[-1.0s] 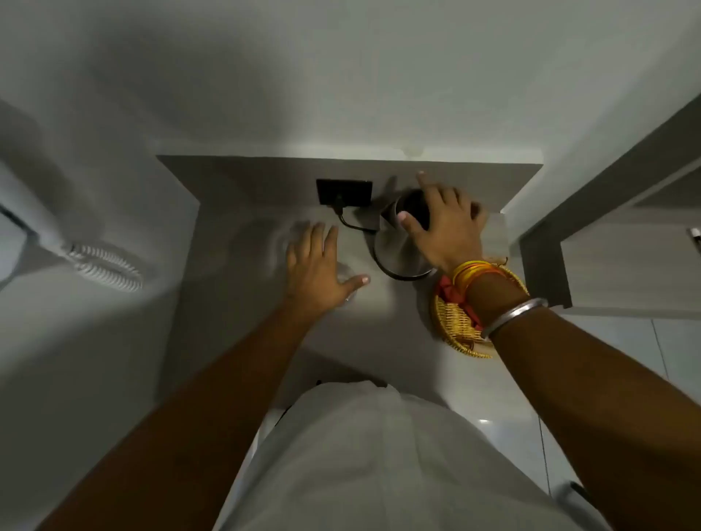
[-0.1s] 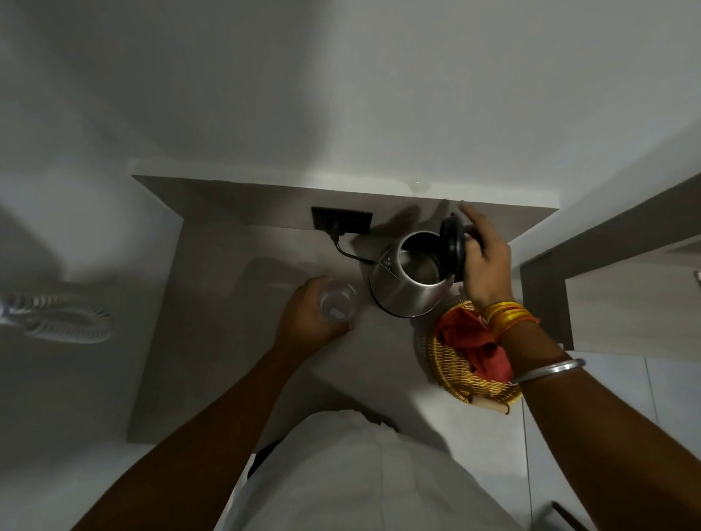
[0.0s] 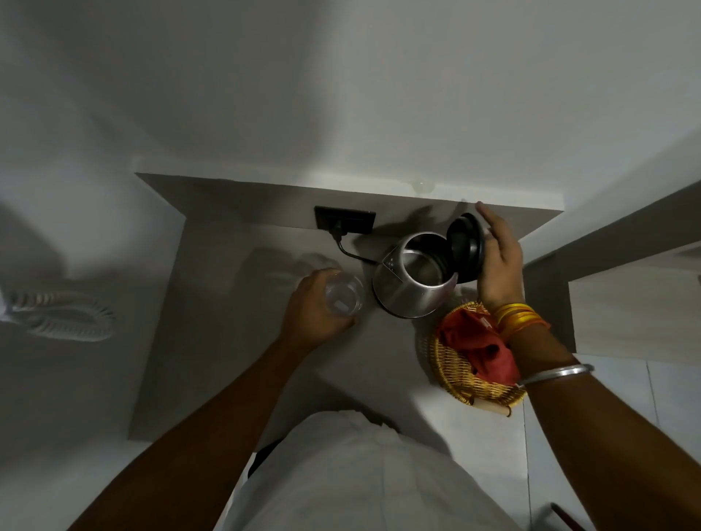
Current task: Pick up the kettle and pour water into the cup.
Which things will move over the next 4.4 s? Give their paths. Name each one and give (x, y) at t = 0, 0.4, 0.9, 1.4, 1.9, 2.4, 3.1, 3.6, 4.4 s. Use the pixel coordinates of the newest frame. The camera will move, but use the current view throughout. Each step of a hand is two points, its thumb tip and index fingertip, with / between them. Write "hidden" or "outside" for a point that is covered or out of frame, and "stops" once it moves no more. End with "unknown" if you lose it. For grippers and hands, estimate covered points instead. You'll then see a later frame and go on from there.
steel electric kettle with black lid and handle: (421, 274) (420, 273) (420, 273) (410, 259) (411, 261) (410, 263) (408, 259) (412, 259) (418, 277)
clear glass cup: (343, 296) (347, 284) (349, 282) (341, 286) (338, 291) (340, 299) (342, 306) (343, 305) (337, 302)
left hand: (358, 322)/(340, 276) (365, 311)/(345, 261) (364, 310)/(347, 261) (360, 313)/(341, 264) (353, 320)/(332, 271) (349, 322)/(333, 277) (353, 328)/(336, 287) stops
right hand: (486, 232)/(476, 211) (475, 237)/(466, 254) (459, 235)/(461, 256) (405, 236)/(412, 227) (365, 240)/(383, 227) (338, 253)/(358, 232) (326, 254)/(348, 227) (329, 252)/(354, 226) (449, 234)/(461, 251)

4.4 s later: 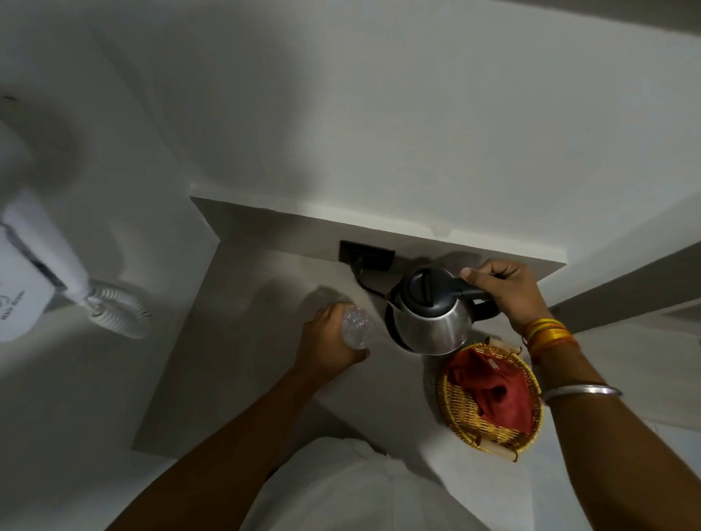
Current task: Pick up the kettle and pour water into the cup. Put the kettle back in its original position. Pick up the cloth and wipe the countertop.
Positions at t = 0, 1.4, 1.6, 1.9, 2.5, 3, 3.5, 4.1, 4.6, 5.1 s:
clear glass cup: (356, 327) (356, 341) (356, 341) (356, 341) (360, 342) (360, 330) (344, 335) (325, 294) (339, 292) (343, 318)
red cloth: (493, 386) (493, 386) (493, 386) (493, 386) (493, 386) (477, 372) (407, 384) (372, 405) (324, 384) (391, 382)
left hand: (371, 354)/(354, 309) (393, 273)/(360, 223) (420, 191)/(379, 113) (443, 164)/(397, 70) (373, 373)/(355, 316) (372, 357)/(360, 314) (360, 363)/(345, 316) (341, 324)/(329, 272) (351, 323)/(341, 275) (355, 346)/(345, 300)
right hand: (464, 273)/(474, 289) (458, 244)/(475, 220) (471, 181)/(531, 123) (484, 160)/(554, 88) (458, 339)/(470, 334) (474, 380)/(489, 358) (401, 393)/(409, 363) (354, 431)/(347, 399) (312, 394)/(302, 378) (384, 401)/(381, 376)

